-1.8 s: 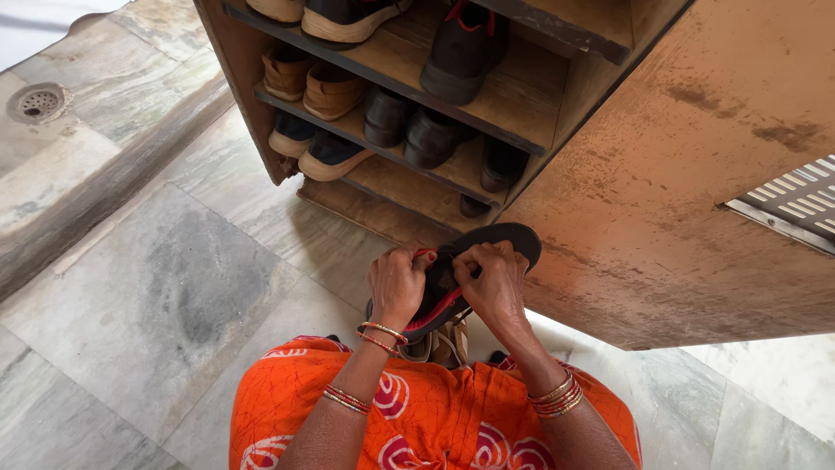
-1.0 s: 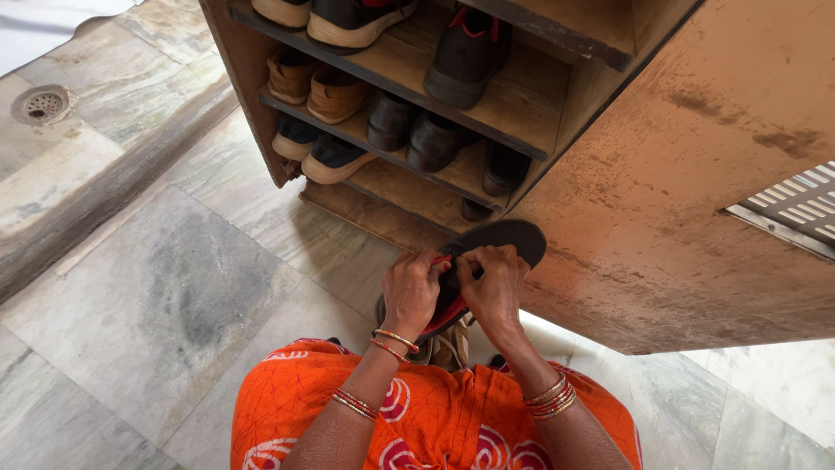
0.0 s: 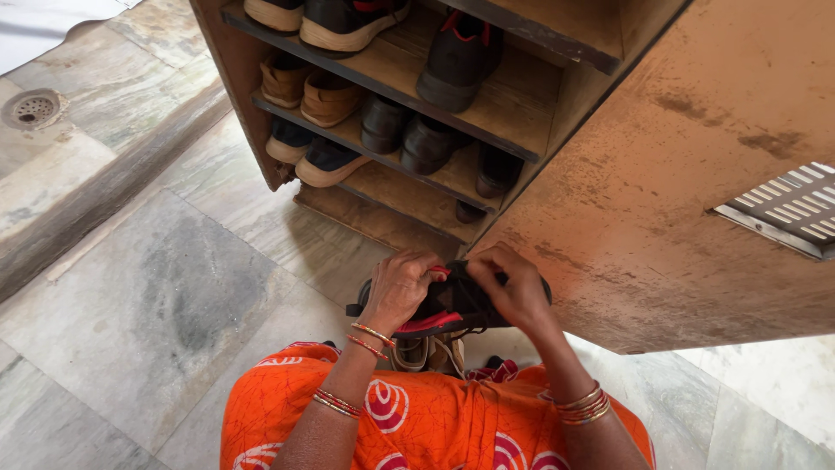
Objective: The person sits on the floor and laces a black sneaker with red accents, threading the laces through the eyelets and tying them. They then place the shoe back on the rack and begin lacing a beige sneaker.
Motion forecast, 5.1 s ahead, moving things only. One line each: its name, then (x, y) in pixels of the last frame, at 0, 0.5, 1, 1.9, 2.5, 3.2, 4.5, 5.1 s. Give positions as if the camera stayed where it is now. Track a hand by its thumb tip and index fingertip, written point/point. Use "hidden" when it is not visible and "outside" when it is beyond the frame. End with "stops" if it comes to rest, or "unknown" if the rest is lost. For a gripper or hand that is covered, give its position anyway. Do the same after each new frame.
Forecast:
black sneaker with red lining: (451, 298) (458, 322) (458, 326) (453, 324) (452, 329) (454, 323) (448, 333) (449, 329)
black shoelace: (470, 295) (471, 319) (471, 321) (614, 284) (468, 320) (470, 306) (465, 317) (464, 306)
left hand: (439, 274)/(436, 271) (450, 288)/(450, 285) (452, 290)/(454, 289) (439, 285)/(446, 287) (445, 289)/(451, 289) (441, 281)/(444, 281) (439, 287)/(446, 290) (438, 286)/(447, 288)
right hand: (471, 268)/(473, 262) (473, 296)/(466, 289) (471, 298)/(472, 296) outside (484, 284)/(476, 278) (487, 292)/(488, 290) (468, 297)/(470, 294) (469, 287)/(470, 282)

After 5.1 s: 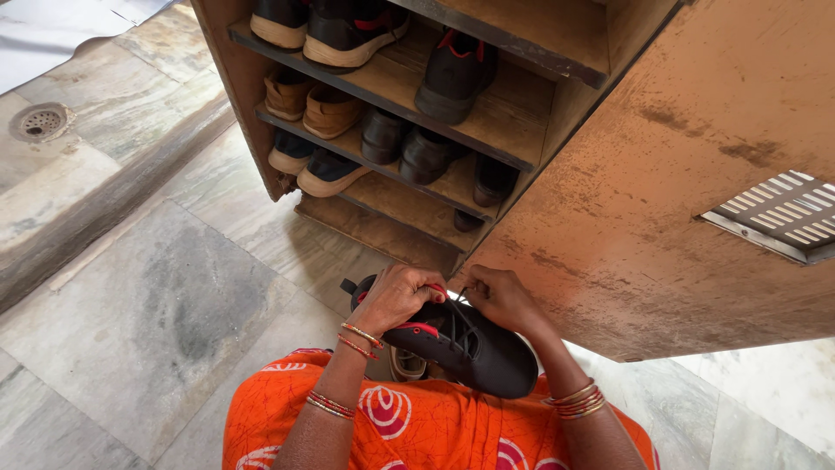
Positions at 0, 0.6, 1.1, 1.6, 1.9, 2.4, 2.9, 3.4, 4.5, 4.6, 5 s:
black sneaker with red lining: (447, 336) (444, 337) (438, 330) (464, 303) (465, 309) (471, 306) (464, 295) (433, 288) (398, 267) (402, 272) (415, 286)
black shoelace: (462, 313) (459, 322) (456, 314) (480, 300) (479, 298) (485, 303) (486, 291) (506, 277) (531, 252) (510, 254) (483, 284)
left hand: (437, 293)/(445, 295) (436, 293)/(443, 294) (436, 287)/(438, 287) (457, 311)/(449, 287) (452, 308)/(446, 292) (450, 310)/(452, 303) (438, 297)/(449, 293) (409, 278)/(416, 271) (385, 259)/(384, 249) (388, 264)/(387, 252) (398, 279)/(403, 272)
right hand: (467, 295)/(468, 290) (461, 306)/(459, 301) (456, 316)/(460, 301) (491, 293)/(494, 289) (492, 290)/(492, 287) (496, 297)/(498, 294) (502, 277)/(508, 284) (575, 291)/(572, 286) (604, 266)/(592, 253) (562, 267)/(552, 254) (496, 283)/(490, 274)

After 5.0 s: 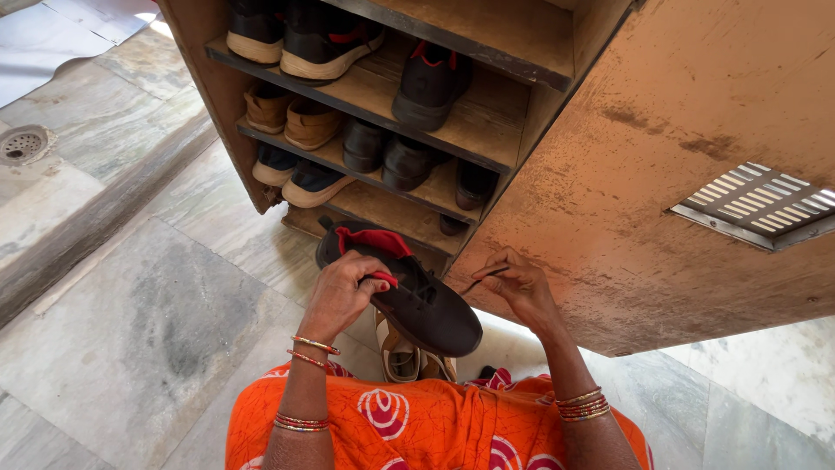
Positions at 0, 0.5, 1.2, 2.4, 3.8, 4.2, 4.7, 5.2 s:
black sneaker with red lining: (403, 290) (416, 295) (422, 304) (422, 305) (422, 305) (421, 301) (422, 304) (429, 317)
black shoelace: (470, 285) (458, 288) (442, 302) (441, 305) (443, 302) (447, 296) (445, 300) (443, 309)
left hand: (386, 284)/(390, 277) (394, 291)/(401, 284) (400, 297)/(408, 290) (399, 291)/(407, 285) (402, 290)/(409, 284) (402, 286)/(411, 286) (398, 290)/(408, 285) (400, 303)/(406, 298)
right hand: (482, 283)/(475, 275) (473, 285)/(467, 283) (458, 305)/(452, 298) (456, 308)/(450, 297) (453, 307)/(454, 303) (463, 290)/(468, 291) (463, 296)/(467, 295) (455, 299)/(449, 289)

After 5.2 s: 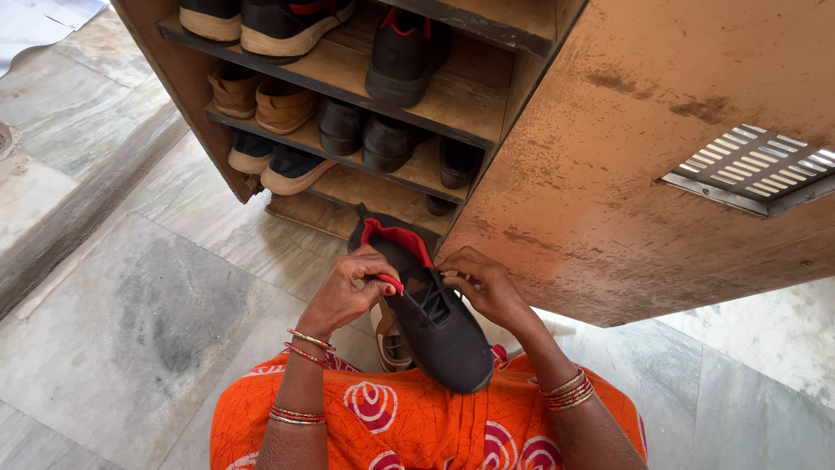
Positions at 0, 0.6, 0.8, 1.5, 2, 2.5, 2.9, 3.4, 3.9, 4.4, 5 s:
black sneaker with red lining: (421, 303) (431, 315) (430, 318) (422, 313) (368, 281) (327, 255) (393, 288) (413, 309) (372, 281) (360, 272) (307, 237)
black shoelace: (436, 294) (450, 277) (449, 277) (434, 305) (496, 264) (530, 273) (414, 288) (428, 307) (467, 266) (457, 257) (479, 230)
left hand: (391, 290)/(397, 285) (395, 300)/(400, 298) (393, 297)/(398, 295) (392, 293)/(395, 287) (359, 275)/(363, 271) (327, 253)/(327, 243) (372, 281)/(379, 273) (391, 294)/(395, 286) (354, 275)/(360, 267) (356, 264)/(357, 255) (300, 235)/(293, 230)
right hand: (448, 282)/(442, 273) (468, 257)/(471, 259) (461, 264)/(464, 264) (451, 299)/(449, 294) (571, 266)/(567, 264) (659, 260)/(658, 252) (481, 281)/(473, 272) (444, 299)/(441, 291) (536, 266)/(533, 264) (518, 261)/(508, 252) (610, 258)/(606, 250)

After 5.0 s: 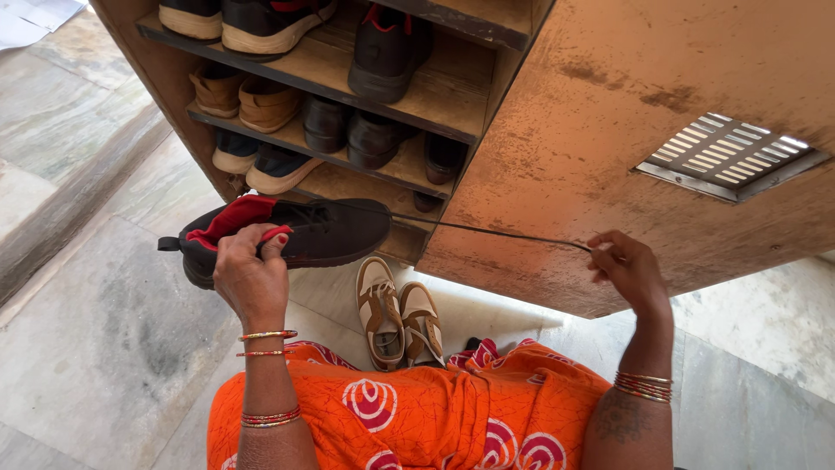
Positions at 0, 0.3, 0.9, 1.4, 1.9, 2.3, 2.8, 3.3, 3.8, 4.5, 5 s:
black sneaker with red lining: (290, 236) (354, 261) (406, 307) (403, 304) (400, 304) (403, 309) (405, 312) (406, 314) (405, 315) (401, 310) (404, 292)
black shoelace: (463, 227) (487, 247) (446, 298) (423, 293) (419, 299) (422, 299) (424, 308) (424, 309) (423, 309) (419, 302) (401, 282)
left hand: (283, 234)/(275, 229) (343, 258)/(345, 251) (391, 291)/(397, 283) (390, 288)/(395, 281) (392, 289)/(394, 281) (394, 291)/(396, 284) (398, 291)/(397, 287) (397, 289)/(394, 288) (399, 290)/(394, 288) (396, 285)/(393, 281) (393, 277)/(387, 275)
right hand: (592, 251)/(588, 244) (521, 243)/(509, 237) (433, 272)/(426, 266) (425, 279)/(419, 274) (424, 299)/(414, 289) (422, 287)/(416, 277) (419, 302)/(411, 295) (419, 300)/(411, 294) (417, 301)/(410, 296) (412, 298)/(409, 287) (403, 291)/(403, 286)

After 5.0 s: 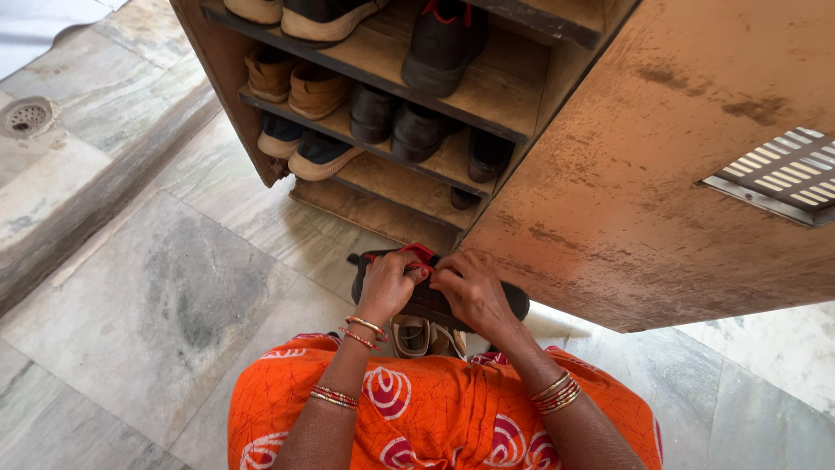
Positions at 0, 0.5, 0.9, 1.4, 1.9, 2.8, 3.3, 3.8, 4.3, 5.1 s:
black sneaker with red lining: (437, 287) (432, 253) (412, 229) (426, 235) (456, 273) (473, 271) (480, 280) (481, 285) (483, 282) (431, 293)
black shoelace: (434, 277) (419, 295) (417, 322) (439, 301) (465, 276) (483, 294) (502, 304) (494, 295) (485, 303) (445, 288)
left hand: (426, 271)/(420, 268) (414, 252)/(413, 252) (403, 242)/(400, 239) (410, 257)/(411, 251) (439, 295)/(438, 290) (456, 296)/(456, 288) (453, 309)/(467, 301) (455, 302)/(463, 295) (453, 307)/(466, 294) (409, 252)/(408, 252)
right hand: (436, 285)/(436, 281) (405, 367)/(405, 369) (449, 439)/(450, 446) (505, 369)/(494, 366) (440, 324)/(449, 328) (498, 299)/(496, 291) (539, 277)/(535, 278) (518, 296)/(515, 284) (492, 315)/(490, 305) (455, 299)/(452, 289)

